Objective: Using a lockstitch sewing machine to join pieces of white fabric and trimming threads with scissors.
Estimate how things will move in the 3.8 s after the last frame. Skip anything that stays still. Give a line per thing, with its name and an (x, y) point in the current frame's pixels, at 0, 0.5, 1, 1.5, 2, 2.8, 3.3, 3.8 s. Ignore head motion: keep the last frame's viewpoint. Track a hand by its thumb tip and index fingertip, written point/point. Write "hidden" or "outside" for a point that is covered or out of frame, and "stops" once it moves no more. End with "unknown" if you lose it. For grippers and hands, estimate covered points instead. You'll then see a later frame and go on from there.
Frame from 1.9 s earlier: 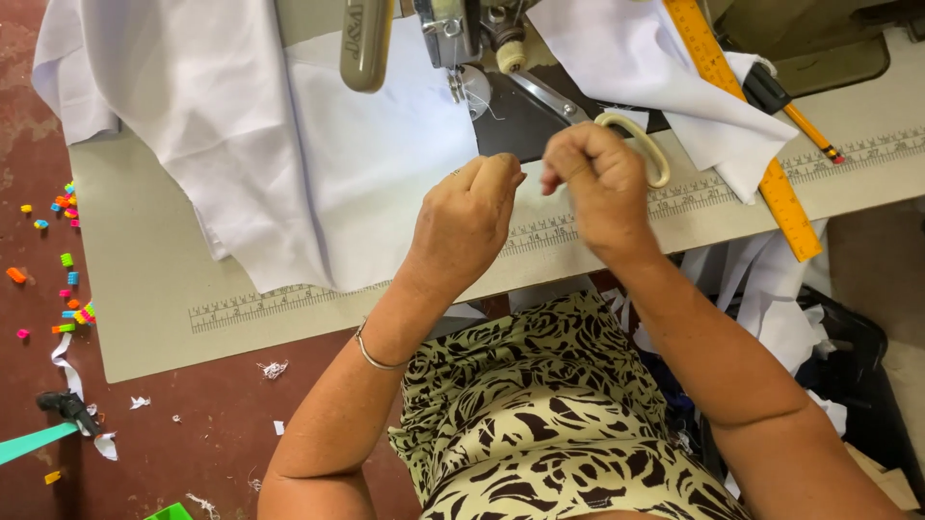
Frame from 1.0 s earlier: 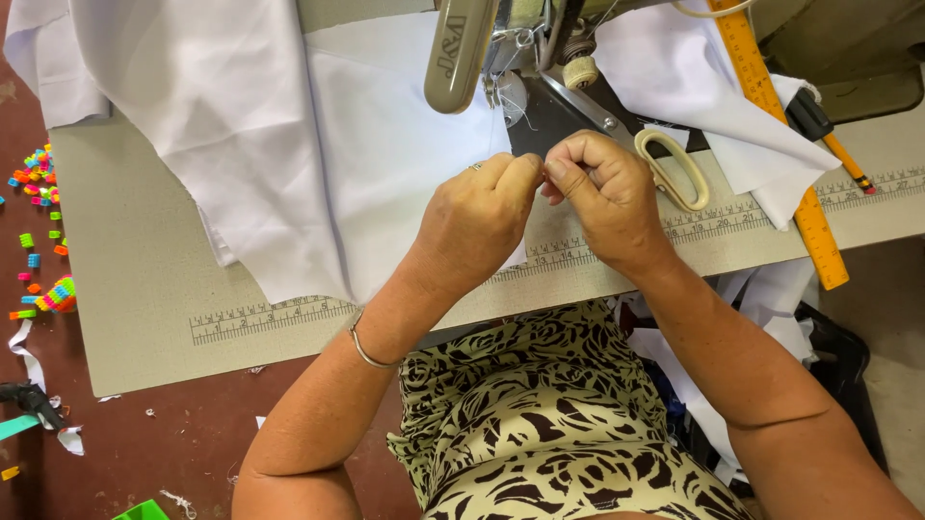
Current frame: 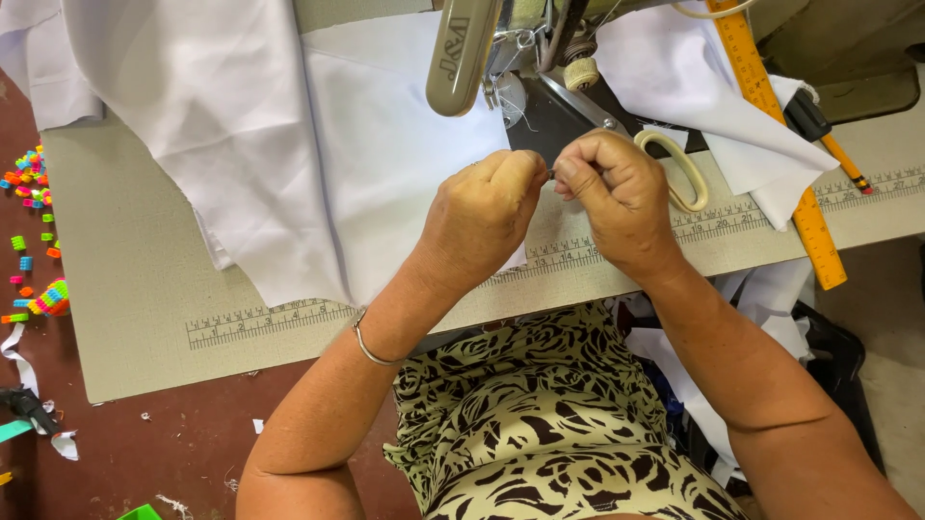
scissors with cream handles: (617, 130) (619, 136) (631, 181) (602, 233) (646, 187) (660, 244) (660, 244) hidden
white sewing thread: (551, 172) (529, 153) (522, 143) (518, 146) (485, 124) (482, 92) hidden hidden
left hand: (532, 169)/(535, 177) (515, 161)/(507, 182) (509, 152)/(501, 172) (508, 154)/(500, 172) (476, 126)/(467, 144) (470, 88)/(446, 110) (459, 105)/(478, 112) (468, 103)/(485, 115)
right hand: (563, 153)/(558, 170) (647, 201)/(645, 148) (643, 237)/(638, 194) (630, 295)/(614, 248) (655, 248)/(654, 202) (512, 91)/(507, 86) (496, 96)/(491, 90) (498, 100)/(496, 89)

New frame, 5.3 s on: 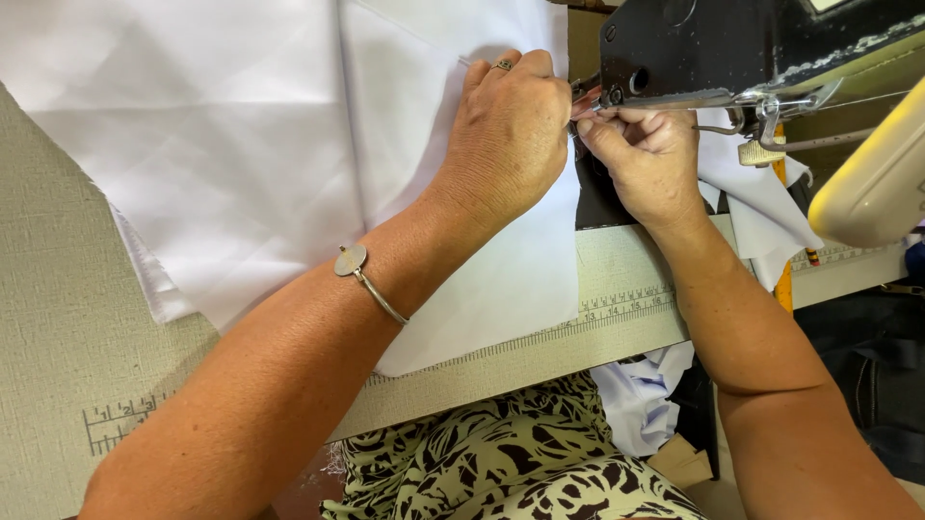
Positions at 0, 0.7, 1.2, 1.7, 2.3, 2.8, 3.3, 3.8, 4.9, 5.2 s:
left hand: (529, 121)/(542, 135) (536, 115)/(545, 134) (536, 113)/(546, 132) (537, 114)/(546, 131) (536, 115)/(544, 133) (537, 113)/(545, 131) (537, 114)/(545, 130) (541, 118)/(549, 131) (557, 112)/(553, 124) (559, 109)/(549, 129)

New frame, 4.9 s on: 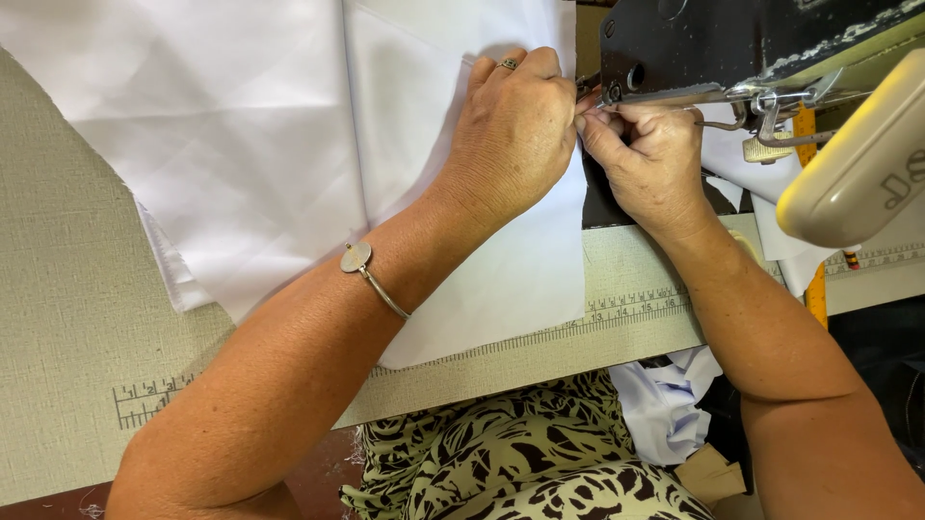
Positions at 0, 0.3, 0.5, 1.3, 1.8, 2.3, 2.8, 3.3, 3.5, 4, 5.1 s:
right hand: (584, 118)/(579, 121) (583, 120)/(581, 118) (580, 120)/(578, 119) (587, 123)/(579, 114) (615, 112)/(587, 115) (585, 116)/(576, 107) (585, 117)/(578, 112) (580, 122)/(576, 113) (580, 122)/(575, 112) (578, 122)/(574, 113) (581, 115)/(597, 150)

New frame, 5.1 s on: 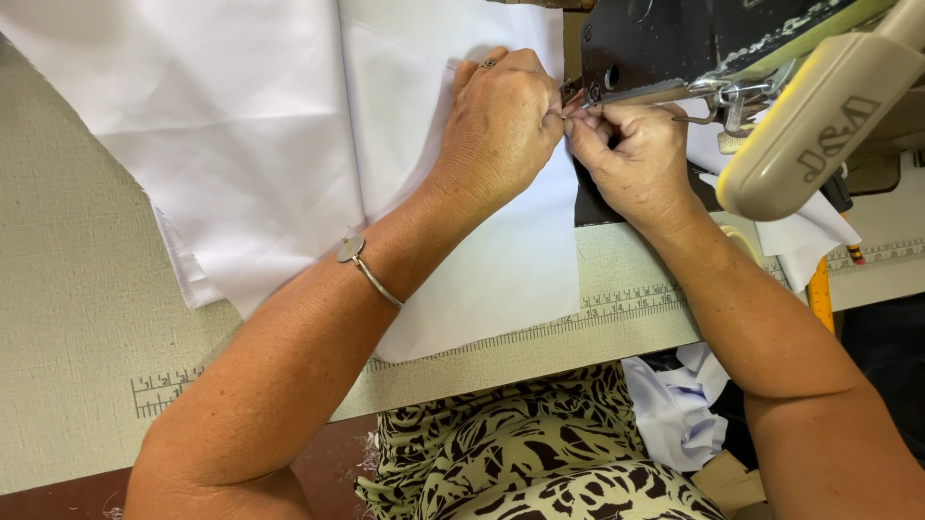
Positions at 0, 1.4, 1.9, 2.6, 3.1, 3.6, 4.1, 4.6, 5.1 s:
right hand: (571, 119)/(589, 152) (591, 124)/(568, 117) (576, 105)/(589, 130) (573, 113)/(582, 140) (574, 115)/(574, 130) (572, 113)/(578, 136) (571, 114)/(572, 121) (571, 111)/(590, 138) (571, 112)/(573, 128)

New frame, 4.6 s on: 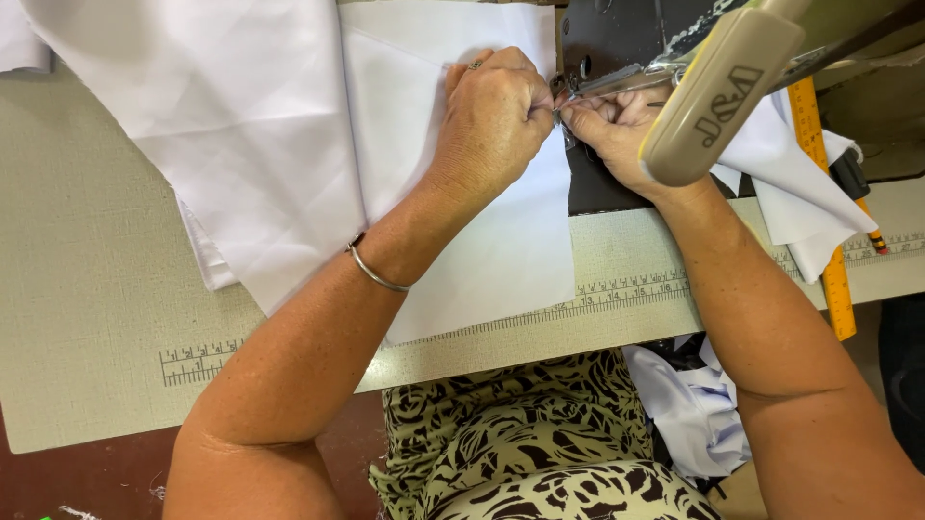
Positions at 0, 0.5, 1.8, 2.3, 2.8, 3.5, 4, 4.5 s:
right hand: (565, 104)/(584, 129) (564, 104)/(567, 120) (565, 109)/(559, 116) (579, 102)/(573, 105) (568, 102)/(574, 118) (570, 104)/(591, 135) (563, 107)/(577, 122) (575, 109)/(603, 138)

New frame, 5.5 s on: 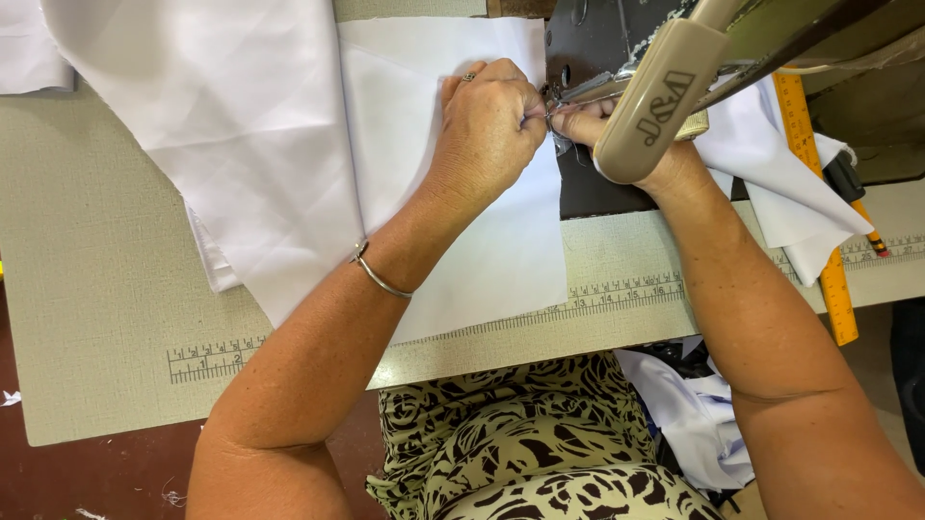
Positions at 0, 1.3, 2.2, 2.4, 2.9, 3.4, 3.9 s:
white sewing thread: (546, 116) (622, 239) (612, 257) (536, 156) (554, 129) (574, 122) (547, 118)
left hand: (526, 117)/(535, 134) (607, 234)/(607, 234) (580, 244)/(570, 285) (533, 146)/(515, 171) (514, 133)/(522, 132) (517, 143)/(523, 150) (498, 142)/(493, 122)
right hand: (555, 119)/(572, 140) (624, 252)/(630, 267) (612, 258)/(610, 271) (599, 201)/(597, 190) (583, 131)/(580, 124) (567, 131)/(568, 123) (569, 127)/(566, 122)

